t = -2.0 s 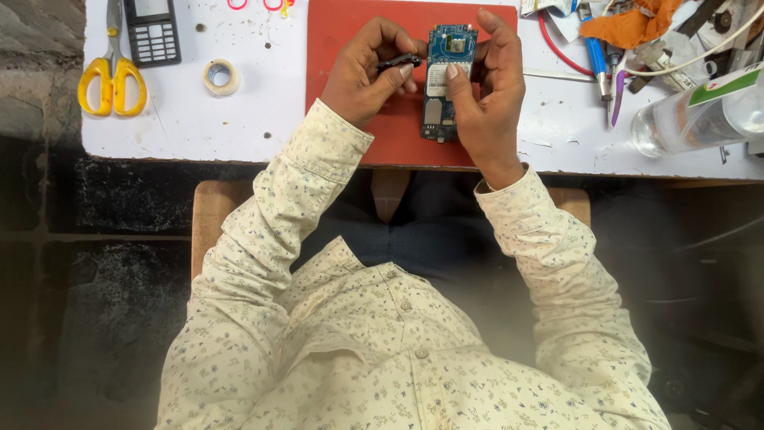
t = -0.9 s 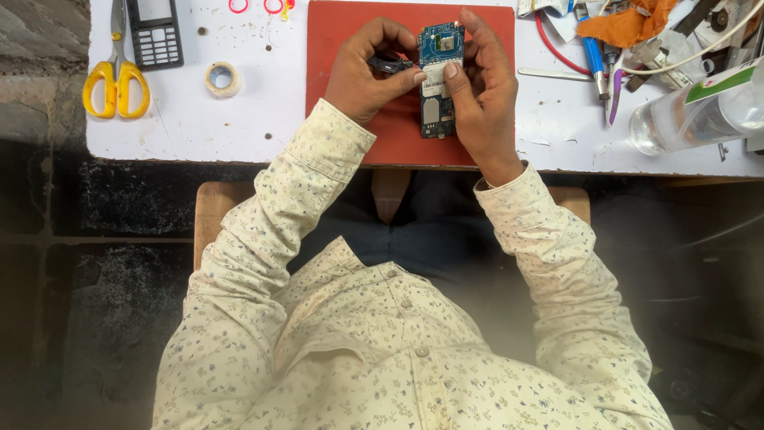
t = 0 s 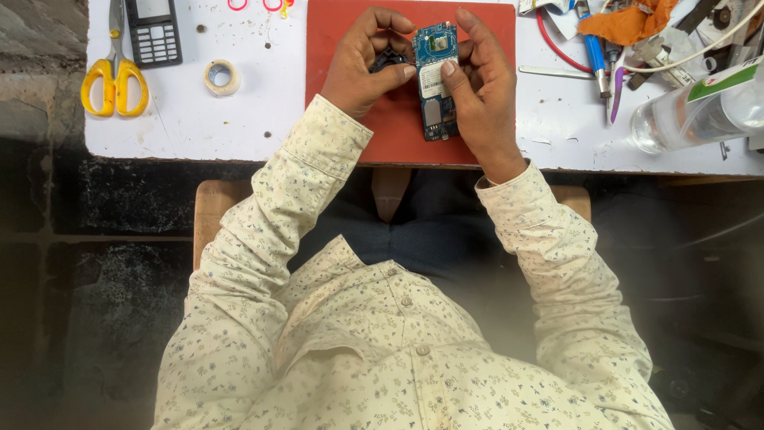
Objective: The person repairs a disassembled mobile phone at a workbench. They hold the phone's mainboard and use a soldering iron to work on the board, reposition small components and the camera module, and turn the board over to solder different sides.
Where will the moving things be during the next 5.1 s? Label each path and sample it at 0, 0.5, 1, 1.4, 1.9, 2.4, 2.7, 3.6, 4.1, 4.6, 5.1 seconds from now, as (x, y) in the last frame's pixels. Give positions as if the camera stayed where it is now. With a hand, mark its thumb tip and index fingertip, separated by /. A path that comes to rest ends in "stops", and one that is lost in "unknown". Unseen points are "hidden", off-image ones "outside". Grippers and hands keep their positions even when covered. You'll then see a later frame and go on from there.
blue phone mainboard: (438, 81) (434, 78) (432, 87) (429, 88) (411, 92) (409, 94) (407, 94) (402, 93) (405, 83) (408, 74) (406, 72)
grey soldering iron: hidden hidden hidden hidden hidden hidden outside (666, 147) (487, 134) (453, 117) (443, 110)
small black plastic phone module: (389, 61) (384, 55) (382, 64) (379, 65) hidden hidden hidden hidden (357, 59) (357, 55) (354, 54)
left hand: (416, 68)/(413, 23) (408, 57)/(412, 19) (408, 69)/(421, 26) (403, 71)/(414, 32) (379, 81)/(390, 43) (383, 77)/(391, 40) (380, 76)/(390, 39) (375, 77)/(385, 39) (380, 67)/(388, 26) (376, 63)/(386, 23) (377, 62)/(385, 23)
right hand: (445, 64)/(461, 12) (439, 62)/(458, 8) (439, 72)/(459, 20) (491, 72)/(521, 23) unknown

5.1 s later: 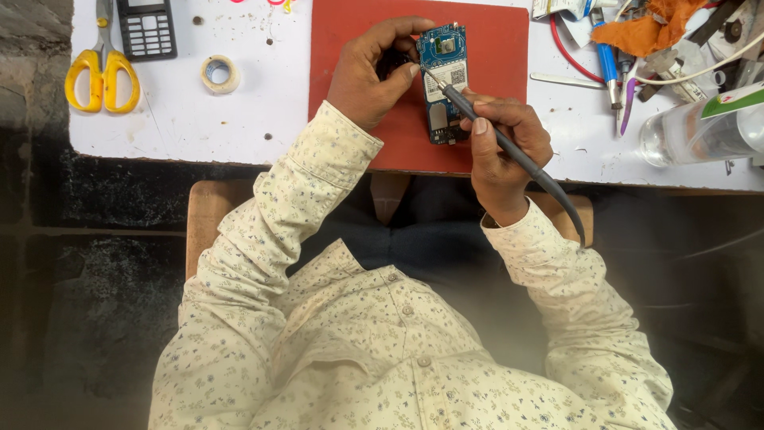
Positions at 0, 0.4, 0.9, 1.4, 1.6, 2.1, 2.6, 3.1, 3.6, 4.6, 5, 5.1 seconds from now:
grey soldering iron: (489, 127) (490, 128) (487, 128) (486, 128) (486, 128) (485, 128) (482, 130) (474, 136) (465, 142) (483, 108) stops
left hand: (414, 70)/(428, 30) (414, 69)/(427, 30) (411, 70)/(425, 29) (410, 70)/(423, 31) (409, 69)/(422, 30) (410, 71)/(422, 31) (409, 70)/(421, 31) (408, 70)/(420, 32) (408, 71)/(421, 33) (405, 72)/(418, 33) (399, 77)/(412, 25) (394, 76)/(408, 21)
right hand: (480, 117)/(482, 109) (479, 115)/(479, 109) (474, 114)/(476, 108) (473, 114)/(474, 109) (471, 114)/(473, 109) (470, 114)/(471, 108) (469, 114)/(469, 108) (458, 122)/(459, 115) (447, 126)/(447, 124) (441, 109)/(461, 74) (441, 106)/(457, 70) (441, 104)/(458, 67)

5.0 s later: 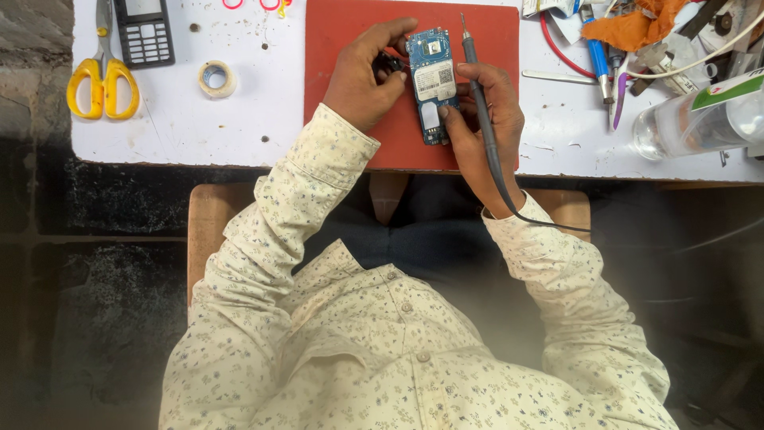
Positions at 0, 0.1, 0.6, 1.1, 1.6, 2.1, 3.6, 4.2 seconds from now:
blue phone mainboard: (434, 86) (432, 86) (437, 78) (436, 76) (436, 76) (436, 78) (432, 71) (429, 70)
grey soldering iron: (481, 105) (480, 104) (482, 96) (480, 93) (480, 94) (478, 95) (442, 83) (440, 83)
small black plastic phone module: (388, 63) (387, 62) (393, 56) (387, 50) (381, 45) (385, 48) (390, 56) (387, 55)
left hand: (399, 77)/(412, 25) (394, 75)/(408, 20) (397, 60)/(407, 37) (396, 57)/(407, 46) (393, 80)/(404, 49) (395, 85)/(408, 59) (392, 51)/(396, 32) (391, 49)/(393, 29)
right hand: (441, 106)/(457, 70) (442, 103)/(458, 66) (449, 96)/(462, 61) (448, 95)/(460, 59) (446, 97)/(460, 66) (444, 99)/(460, 67) (429, 71)/(420, 56) (429, 73)/(416, 54)

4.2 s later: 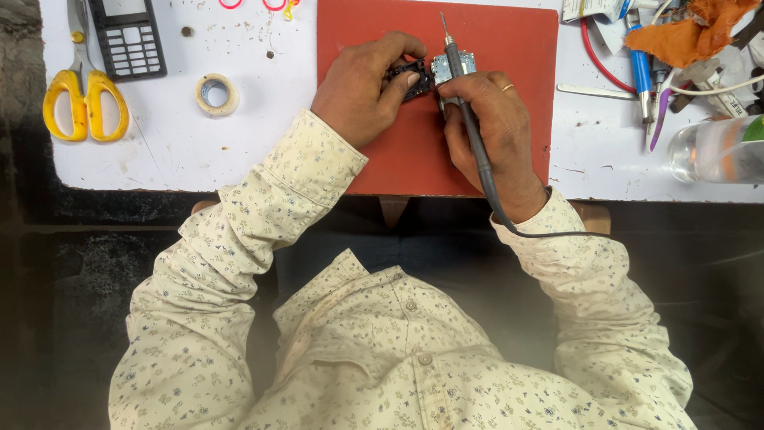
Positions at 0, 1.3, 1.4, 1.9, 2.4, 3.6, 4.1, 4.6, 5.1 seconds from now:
grey soldering iron: (468, 117) (495, 97) (499, 95) (530, 92) (520, 97) (530, 95) stops
small black plastic phone module: (411, 80) (411, 91) (411, 92) (411, 83) (406, 75) (399, 70) (395, 70) (397, 73) (407, 91)
left hand: (414, 74)/(418, 54) (424, 95)/(414, 77) (422, 94)/(415, 77) (427, 84)/(428, 56) (429, 71)/(424, 63) (424, 65)/(424, 54) (423, 62)/(419, 45) (422, 75)/(415, 37) (427, 95)/(424, 40)
right hand: (456, 103)/(446, 89) (443, 110)/(483, 68) (443, 110)/(486, 67) (468, 94)/(523, 63) (464, 98)/(512, 70) (462, 99)/(522, 68) (463, 97)/(521, 66) stops

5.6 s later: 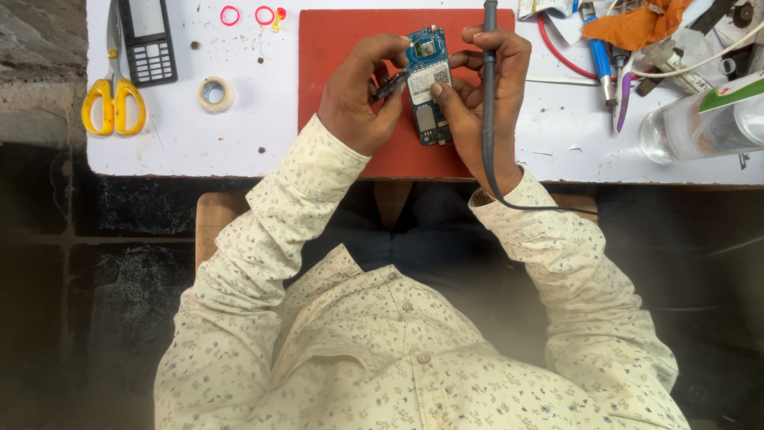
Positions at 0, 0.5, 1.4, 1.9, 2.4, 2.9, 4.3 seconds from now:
small black plastic phone module: (388, 86) (383, 85) (383, 82) (394, 85) (391, 91) (386, 94) (367, 55)
left hand: (399, 88)/(403, 47) (403, 86)/(404, 46) (399, 74)/(394, 57) (391, 63)/(391, 59) (388, 64)/(396, 66) (397, 57)/(398, 53) (384, 59)/(371, 28)

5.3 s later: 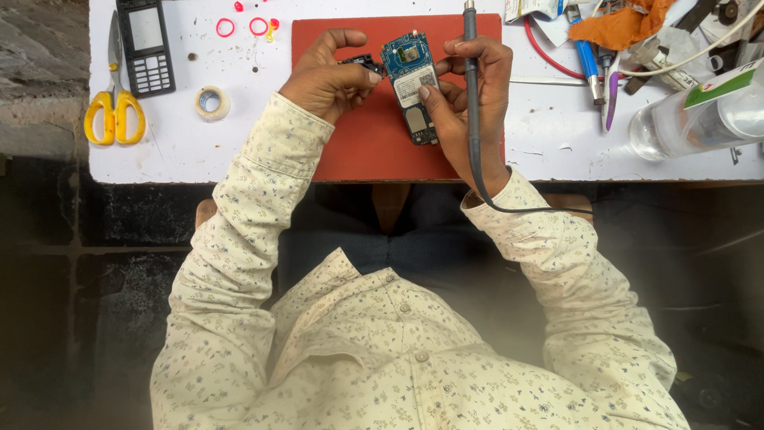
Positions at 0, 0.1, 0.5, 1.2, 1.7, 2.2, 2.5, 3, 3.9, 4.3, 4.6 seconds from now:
left hand: (375, 75)/(364, 31) (376, 75)/(367, 30) (374, 75)/(366, 27) (378, 75)/(364, 29) (387, 80)/(371, 29) stops

